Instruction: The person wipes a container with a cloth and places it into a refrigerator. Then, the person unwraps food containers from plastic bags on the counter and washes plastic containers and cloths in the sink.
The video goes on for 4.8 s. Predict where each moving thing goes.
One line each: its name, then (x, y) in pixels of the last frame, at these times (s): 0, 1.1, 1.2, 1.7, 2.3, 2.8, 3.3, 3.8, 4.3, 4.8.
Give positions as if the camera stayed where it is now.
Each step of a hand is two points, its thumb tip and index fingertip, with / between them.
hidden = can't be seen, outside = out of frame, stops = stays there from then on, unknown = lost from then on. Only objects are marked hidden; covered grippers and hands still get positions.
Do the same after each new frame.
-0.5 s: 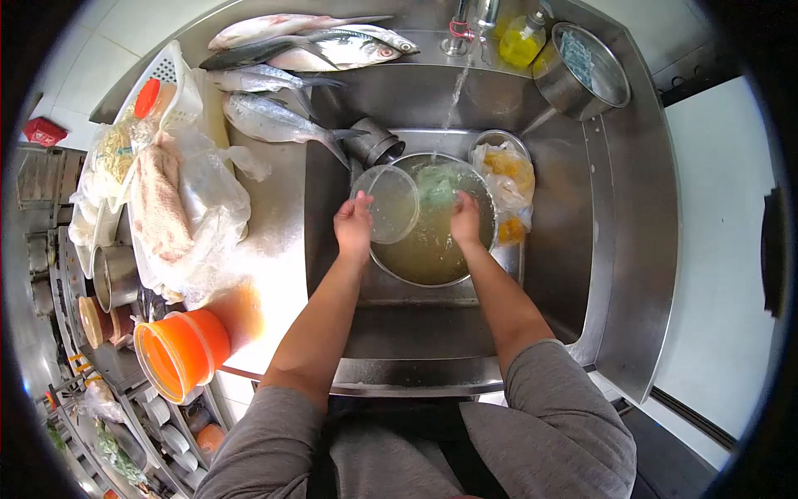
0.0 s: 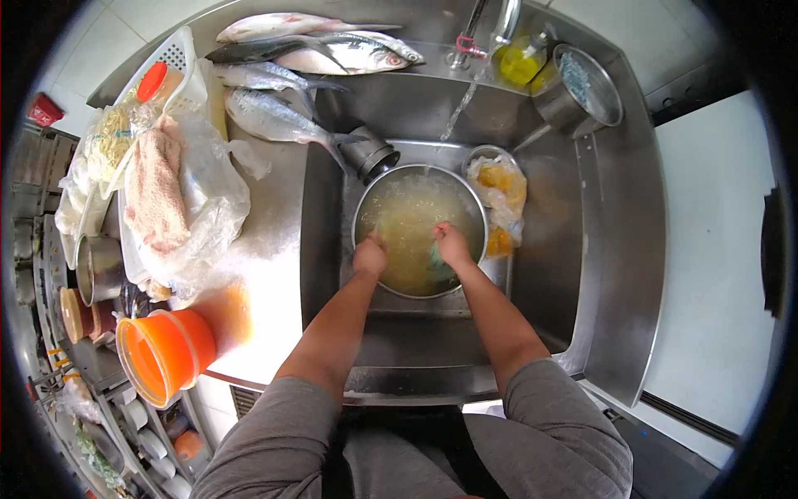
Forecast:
clear round plastic lid: (397, 243) (447, 145) (465, 164) (451, 172) (391, 258) (273, 265) stops
green cloth: (439, 259) (412, 219) (412, 219) (412, 219) (412, 219) (406, 256) (451, 231) (426, 269) (413, 311) (427, 303)
left hand: (383, 244)/(376, 231) (423, 100)/(454, 113) (436, 102)/(456, 111) (430, 122)/(445, 129) (368, 280)/(373, 271) (273, 331)/(272, 296) (443, 254)/(444, 218) (408, 234)/(420, 238) (395, 297)/(427, 284) (439, 307)/(434, 299)
right hand: (433, 233)/(434, 229) (458, 167)/(444, 144) (460, 173)/(454, 146) (465, 138)/(450, 139) (486, 96)/(486, 95) (406, 243)/(408, 238) (462, 214)/(441, 215) (410, 280)/(414, 265) (391, 278)/(378, 272) (398, 257)/(405, 284)

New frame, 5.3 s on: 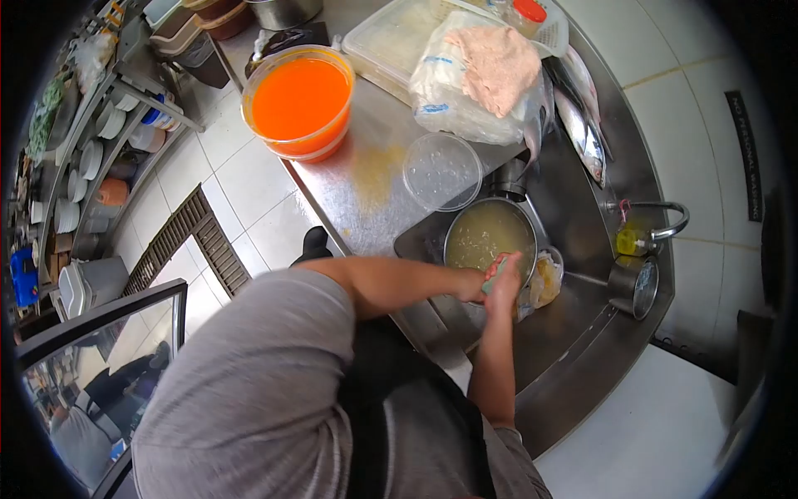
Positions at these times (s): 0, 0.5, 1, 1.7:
green cloth: (494, 279) (498, 303) (391, 225) (247, 127)
left hand: (479, 302)/(470, 295) (493, 319)/(489, 308) (462, 316)/(468, 298) (231, 114)/(248, 123)
right hand: (518, 254)/(498, 260) (521, 263)/(506, 272) (511, 274)/(495, 278) (278, 185)/(290, 174)

